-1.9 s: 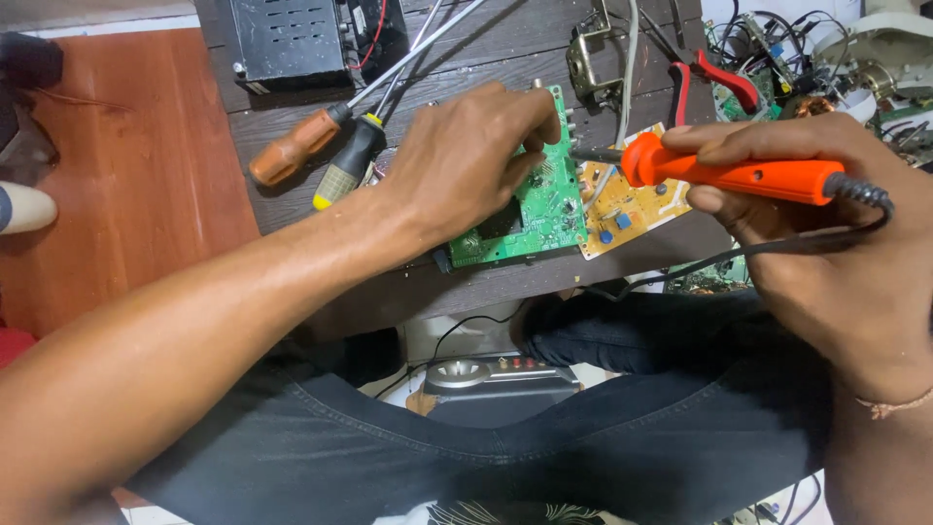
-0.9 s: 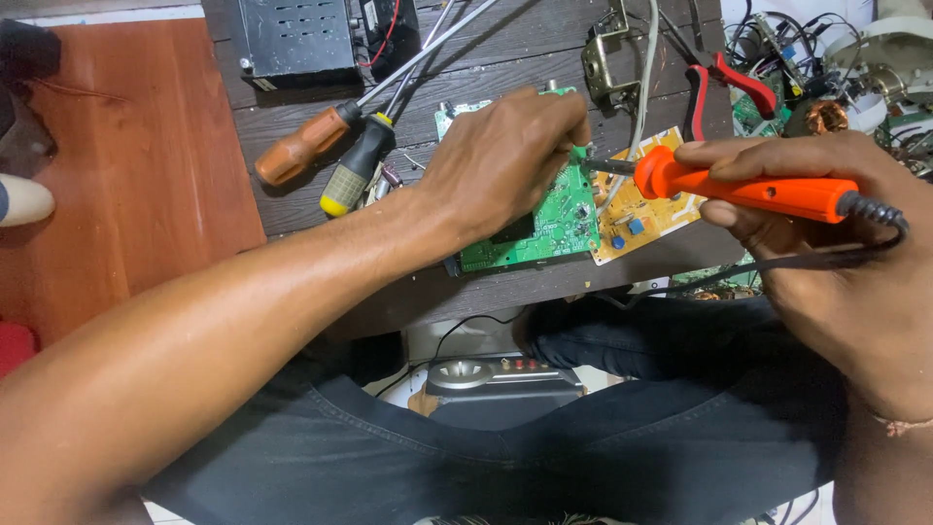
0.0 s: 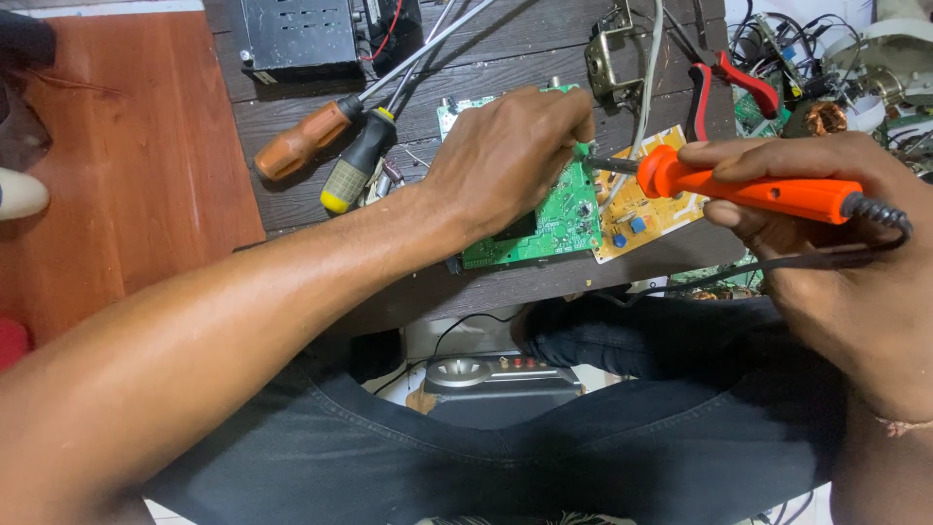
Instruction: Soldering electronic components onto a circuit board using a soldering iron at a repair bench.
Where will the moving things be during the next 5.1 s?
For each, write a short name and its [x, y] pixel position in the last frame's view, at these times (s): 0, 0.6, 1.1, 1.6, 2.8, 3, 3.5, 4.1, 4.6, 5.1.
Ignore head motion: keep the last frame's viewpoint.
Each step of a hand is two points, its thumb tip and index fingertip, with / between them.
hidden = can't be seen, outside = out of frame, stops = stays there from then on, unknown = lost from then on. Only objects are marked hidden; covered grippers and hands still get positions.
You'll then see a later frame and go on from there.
orange soldering iron: [746, 188] [750, 184] [764, 181] [763, 182] [745, 185] [763, 182] [864, 149] [904, 156] [891, 157] [883, 160]
left hand: [544, 137]/[570, 141] [547, 132]/[577, 136] [542, 136]/[578, 140] [543, 142]/[575, 136] [531, 140]/[578, 136] [527, 135]/[576, 132] [570, 148]/[563, 127] [571, 159]/[560, 139] [570, 154]/[559, 139] [576, 148]/[562, 137]
right hand: [713, 203]/[726, 170] [722, 192]/[740, 169] [730, 173]/[752, 163] [723, 184]/[752, 164] [714, 201]/[732, 165] [725, 181]/[753, 165] [844, 153]/[870, 126] [873, 155]/[904, 133] [856, 164]/[887, 134] [849, 163]/[882, 138]

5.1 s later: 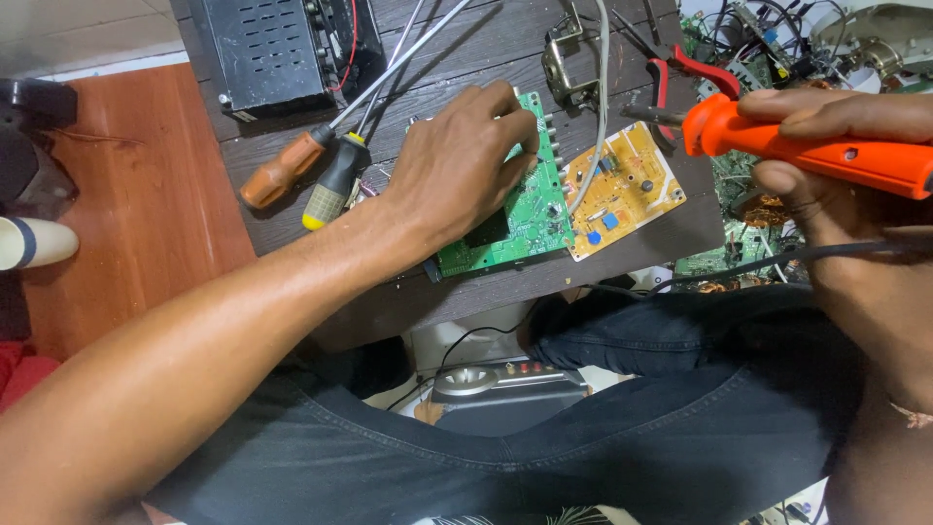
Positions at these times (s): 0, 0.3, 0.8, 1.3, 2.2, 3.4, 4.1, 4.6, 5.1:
orange soldering iron: [799, 140] [797, 141] [796, 142] [794, 143] [789, 146] [791, 153] [788, 147] [771, 101] [733, 79]
left hand: [533, 155]/[518, 145] [530, 154]/[520, 144] [533, 166]/[521, 144] [538, 165]/[524, 153] [510, 149]/[520, 144] [531, 159]/[526, 147] [478, 115]/[491, 109] [312, 166]/[302, 150] [305, 289]/[301, 285]
right hand: [770, 146]/[794, 119] [772, 145]/[784, 119] [770, 144]/[787, 120] [766, 146]/[787, 120] [767, 148]/[773, 120] [770, 148]/[773, 125] [758, 151]/[781, 126] [792, 106]/[763, 77] unknown

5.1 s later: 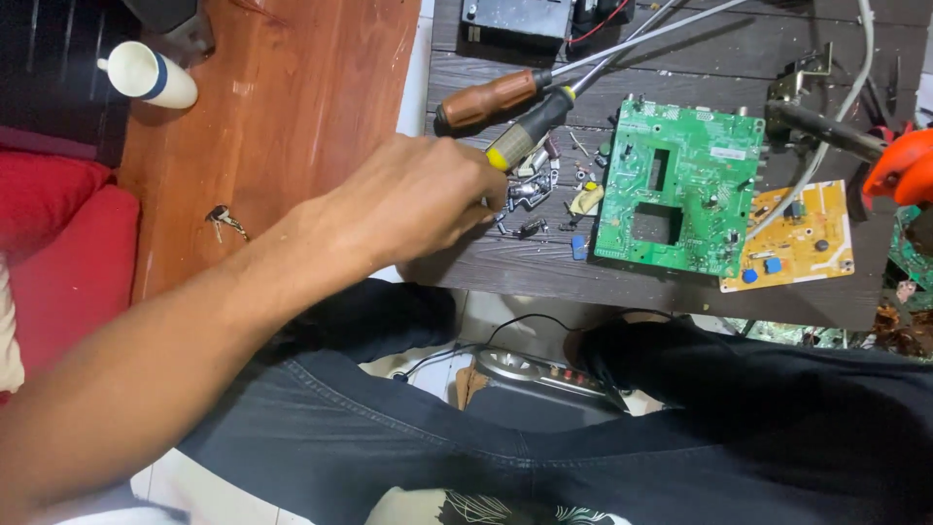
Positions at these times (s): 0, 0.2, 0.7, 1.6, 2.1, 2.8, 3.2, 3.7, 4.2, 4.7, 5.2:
orange soldering iron: [917, 178] [905, 164] outside outside outside outside outside outside outside outside outside
left hand: [485, 211]/[480, 207] [495, 215]/[484, 201] [486, 199]/[500, 201] [616, 184]/[624, 177] [657, 175]/[662, 167] [708, 161]/[711, 160] [697, 131]/[712, 119] [723, 179]/[730, 176] [726, 183]/[723, 191] [734, 184]/[730, 180] [742, 212]/[746, 205]

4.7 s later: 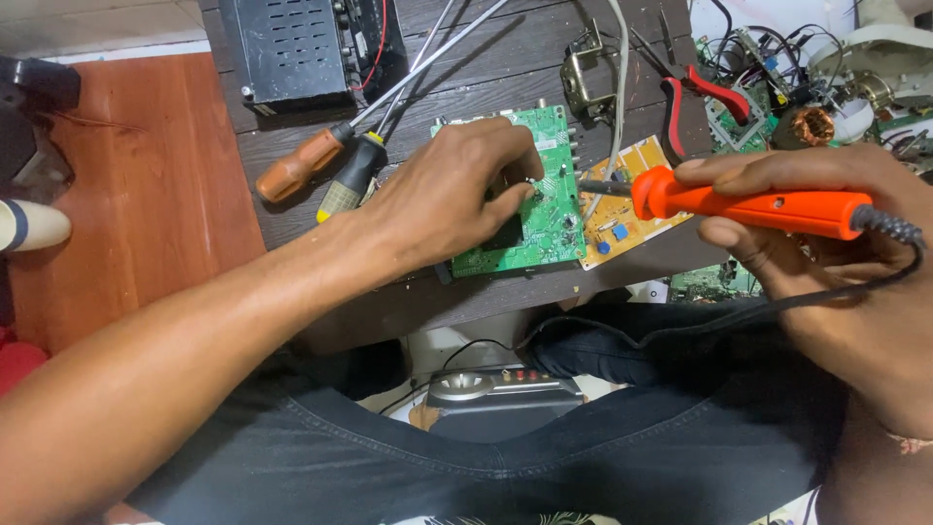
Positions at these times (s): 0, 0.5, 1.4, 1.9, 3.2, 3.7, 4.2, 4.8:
orange soldering iron: [744, 203] [737, 213] [725, 226] [721, 226] [722, 224] [724, 227] stops
left hand: [530, 187]/[524, 185] [551, 207]/[555, 199] [559, 204]/[554, 202] stops
right hand: [711, 219]/[729, 180] [707, 223]/[718, 196] [705, 249]/[704, 201] [699, 247]/[704, 204] [697, 236]/[706, 211] [702, 243]/[703, 213] [700, 242]/[705, 217] [703, 253]/[695, 221]

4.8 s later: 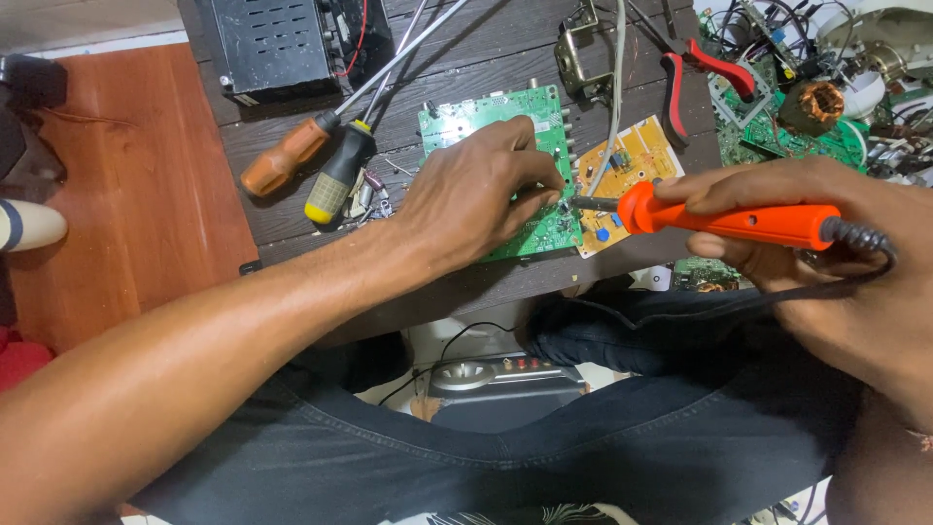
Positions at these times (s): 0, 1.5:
right hand: [703, 240]/[694, 207] [724, 254]/[686, 228]

